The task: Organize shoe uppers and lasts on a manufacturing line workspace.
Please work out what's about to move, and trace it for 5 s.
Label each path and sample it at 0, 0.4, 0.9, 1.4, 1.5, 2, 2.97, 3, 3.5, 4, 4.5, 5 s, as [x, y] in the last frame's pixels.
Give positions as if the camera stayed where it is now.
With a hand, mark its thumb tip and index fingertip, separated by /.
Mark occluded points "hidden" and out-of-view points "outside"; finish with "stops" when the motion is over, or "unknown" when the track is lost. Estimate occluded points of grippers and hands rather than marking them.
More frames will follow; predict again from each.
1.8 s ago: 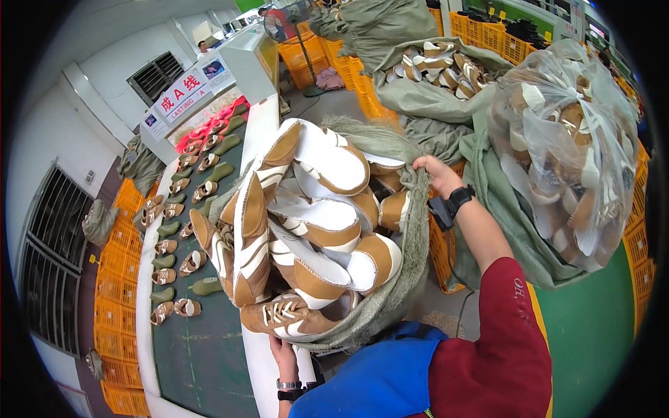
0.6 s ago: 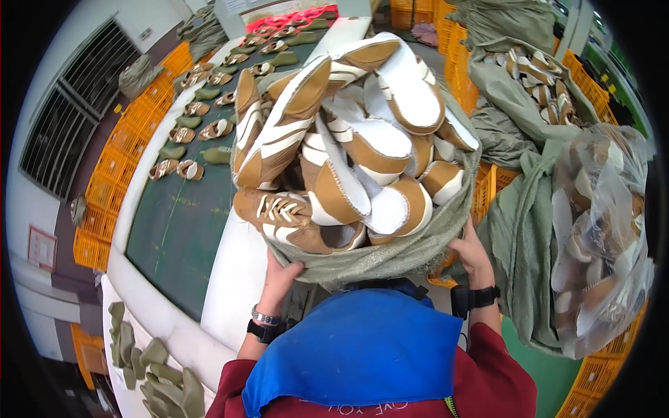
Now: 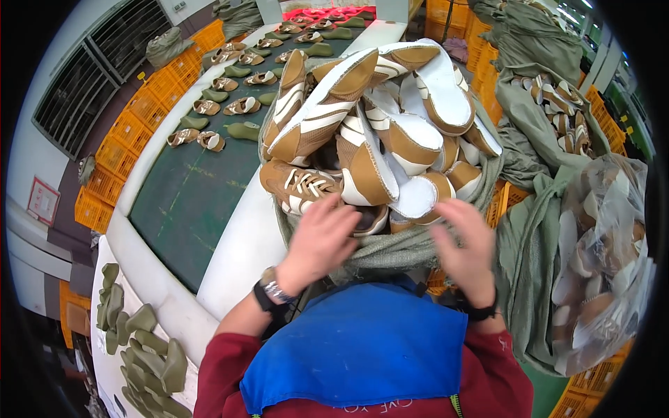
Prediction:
brown and white shoe upper: [311, 193] [293, 208] [224, 281] [223, 284] [222, 285] [205, 305] stops
brown and white shoe upper: [363, 162] [368, 148] [405, 192] [232, 221] [242, 228] [229, 224] stops
brown and white shoe upper: [319, 104] [319, 104] [319, 104] [319, 104] [319, 104] [319, 104] [250, 205] [255, 210] [254, 193] stops
brown and white shoe upper: [285, 99] [285, 99] [285, 99] [285, 99] [285, 99] [285, 99] [285, 99] [285, 99] [285, 99] [258, 97] [222, 259] [245, 252]
left hand: [342, 238]/[347, 215] [281, 247]/[281, 233] [228, 301]/[232, 300] [247, 312]/[243, 300] [245, 313]/[240, 304] [231, 324]/[226, 325] [236, 319]/[230, 308] stops
right hand: [439, 227]/[440, 205] [369, 195]/[363, 147] [470, 278]/[497, 204] [256, 266]/[275, 211] [266, 256]/[278, 223] [249, 220]/[240, 204] [252, 222]/[246, 205] [254, 231]/[250, 212] [255, 184]/[262, 169] [274, 131]/[288, 104] [239, 270]/[222, 264] [284, 187]/[282, 158]

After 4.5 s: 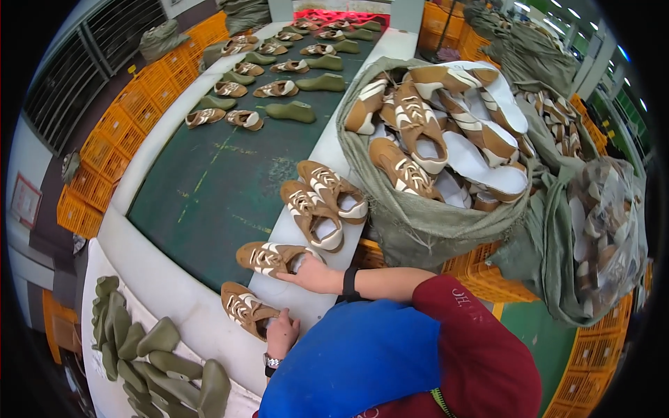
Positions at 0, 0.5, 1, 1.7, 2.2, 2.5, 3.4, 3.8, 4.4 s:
brown and white shoe upper: [251, 310] [253, 313] [253, 313] [253, 313] [249, 311] [225, 315] [136, 265] [122, 265] [122, 265]
brown and white shoe upper: [278, 260] [310, 248] stops
brown and white shoe upper: [403, 170] [395, 165] [451, 139] [266, 285] [266, 310] [249, 310] [158, 270] [145, 283] [145, 283]
brown and white shoe upper: [419, 125] [419, 125] [419, 125] [419, 125] [419, 125] [419, 125] [419, 125] [427, 131] [351, 179]
left hand: [298, 321]/[286, 310] [299, 324]/[287, 312] [287, 303]/[262, 277] [282, 297]/[281, 290] [287, 327]/[276, 326] [256, 331]/[240, 333] [152, 292]/[147, 292] [194, 261]/[191, 250] [352, 202]/[352, 181]
right hand: [299, 271]/[278, 266] [377, 176]/[383, 147] [517, 136]/[506, 112] [289, 268]/[276, 239] [284, 308]/[265, 275] [262, 312]/[252, 287] [360, 215]/[353, 205] [437, 196]/[446, 168] [392, 252]/[407, 235]

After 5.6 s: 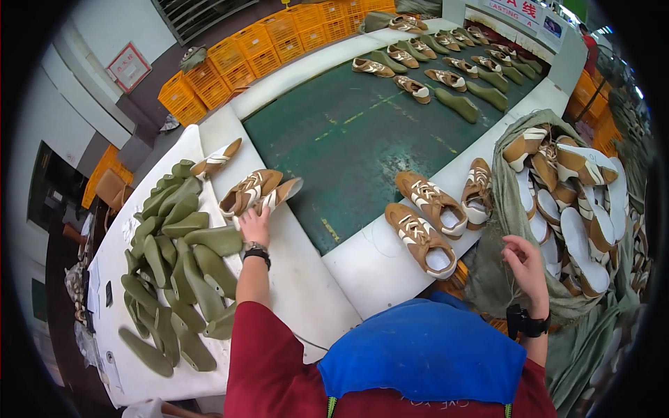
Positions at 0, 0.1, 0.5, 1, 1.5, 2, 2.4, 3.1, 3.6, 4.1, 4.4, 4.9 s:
brown and white shoe upper: [274, 199] [268, 196] [230, 185] hidden hidden hidden hidden hidden hidden hidden hidden hidden
brown and white shoe upper: [525, 193] [525, 193] [525, 193] [524, 190] [521, 217] [380, 233] [375, 241] [398, 229] stops
brown and white shoe upper: [583, 251] [583, 251] [583, 251] [583, 251] [583, 251] [583, 251] [585, 256] [508, 214] [346, 247] [368, 257] [377, 258] [377, 258]
brown and white shoe upper: hidden hidden hidden hidden hidden hidden hidden [596, 230] [596, 230] [580, 248] [563, 269] [559, 273]
brown and white shoe upper marked 10: [585, 164] [585, 164] [585, 164] [585, 164] [585, 164] [585, 164] [585, 164] [585, 164] [585, 164] [585, 164] [585, 164] [559, 211]
left hand: [263, 220]/[266, 210] [255, 216]/[261, 210] [241, 202]/[240, 195] [328, 214]/[329, 197] [481, 246]/[479, 217] [378, 234]/[391, 231] [365, 255]/[359, 244] [465, 268]/[462, 226] [346, 269]/[342, 247] [352, 273]/[341, 264] [421, 242]/[428, 208] [526, 222]/[541, 191]
right hand: [509, 252]/[506, 241] [520, 255]/[518, 244] [552, 258]/[557, 249] [514, 214]/[522, 192] [515, 290]/[525, 275] [476, 267]/[473, 258] [578, 281]/[594, 264] [524, 235]/[511, 220] [576, 232]/[590, 220] [585, 257]/[597, 246] [572, 285]/[586, 266] [560, 295]/[573, 286]

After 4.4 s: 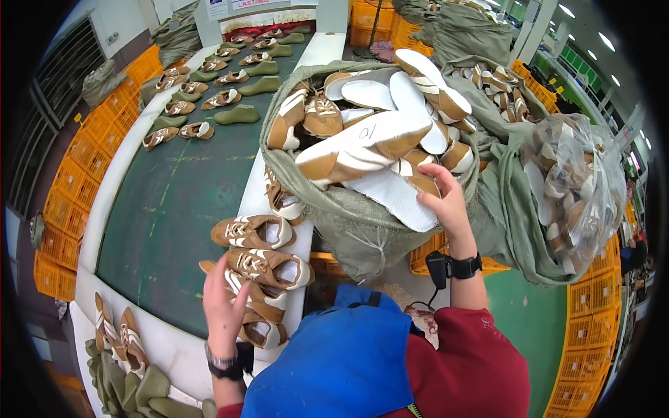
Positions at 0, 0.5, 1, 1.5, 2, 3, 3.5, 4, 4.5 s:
brown and white shoe upper: [395, 195] [387, 208] [260, 213] [207, 269] [207, 264] [106, 339] [108, 333] stops
brown and white shoe upper marked 10: [363, 145] [353, 150] [181, 304] [210, 364] [236, 340] [218, 339] stops
left hand: [247, 286]/[226, 259] [317, 194]/[307, 158] [188, 321]/[189, 306] [221, 378]/[213, 366] [249, 356]/[225, 354] [124, 357]/[110, 348] [185, 367]/[171, 360] [270, 301]/[261, 279] [298, 296]/[295, 275]
right hand: [420, 197]/[422, 168] [411, 220]/[419, 200] [310, 205]/[305, 196] [241, 239]/[236, 236] [235, 241]/[231, 239] [232, 314]/[225, 315] [250, 233]/[240, 230] [405, 196]/[403, 171] [428, 139]/[446, 129]

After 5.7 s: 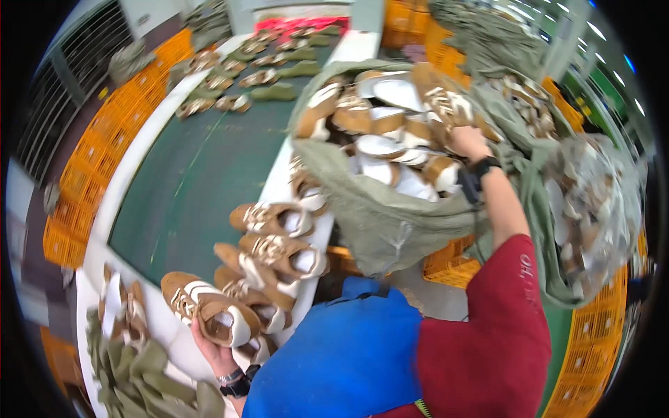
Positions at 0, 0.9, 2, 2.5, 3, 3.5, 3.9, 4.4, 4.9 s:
brown and white shoe upper: [211, 309] [255, 285] [246, 290] stops
brown and white shoe upper: [444, 104] [380, 73] [130, 296] [131, 307] [134, 308] [134, 316] stops
brown and white shoe upper: hidden hidden hidden hidden [444, 172] [421, 165] [303, 188] [166, 311] [168, 336]
left hand: [192, 318]/[201, 301] [243, 290]/[230, 292] [142, 314]/[132, 304] [139, 329]/[138, 319] [145, 330]/[133, 318] [204, 264]/[199, 240] [288, 217]/[278, 193] [181, 315]/[164, 308] [184, 343]/[169, 334]
right hand: [451, 140]/[455, 139] [416, 104]/[413, 98] [273, 262]/[263, 258] [334, 226]/[326, 223] [455, 180]/[461, 160] [417, 169]/[418, 148] [308, 276]/[295, 265] [365, 192]/[361, 189] [305, 229]/[301, 228]

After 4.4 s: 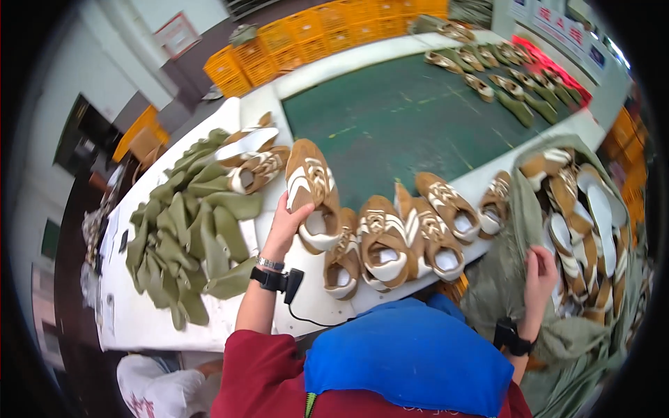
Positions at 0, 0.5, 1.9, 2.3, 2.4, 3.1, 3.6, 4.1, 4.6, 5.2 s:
brown and white shoe upper: [383, 241] [383, 241] [383, 241] [383, 241] [383, 241] [383, 241] [380, 239] [381, 247] [361, 258] [323, 251]
brown and white shoe upper: [313, 195] [275, 209] stops
olive green shoe last: [232, 279] [232, 279] [285, 241] [336, 171] [345, 177] [338, 186] stops
left hand: [313, 207]/[299, 189] [276, 224]/[271, 208] [279, 269]/[284, 255] [333, 176]/[331, 171] [347, 187]/[338, 176] [349, 204]/[345, 189] [352, 258]/[345, 242] [364, 252]/[360, 248] [364, 267]/[354, 256] [318, 281]/[319, 270]
right hand: [531, 255]/[530, 250] [478, 241]/[476, 238] [430, 226]/[428, 221] [472, 252]/[472, 246] [474, 255]/[475, 249] [451, 251]/[450, 245] [392, 279]/[388, 264] [388, 257]/[385, 246] [381, 255]/[371, 256] [332, 264]/[322, 255]

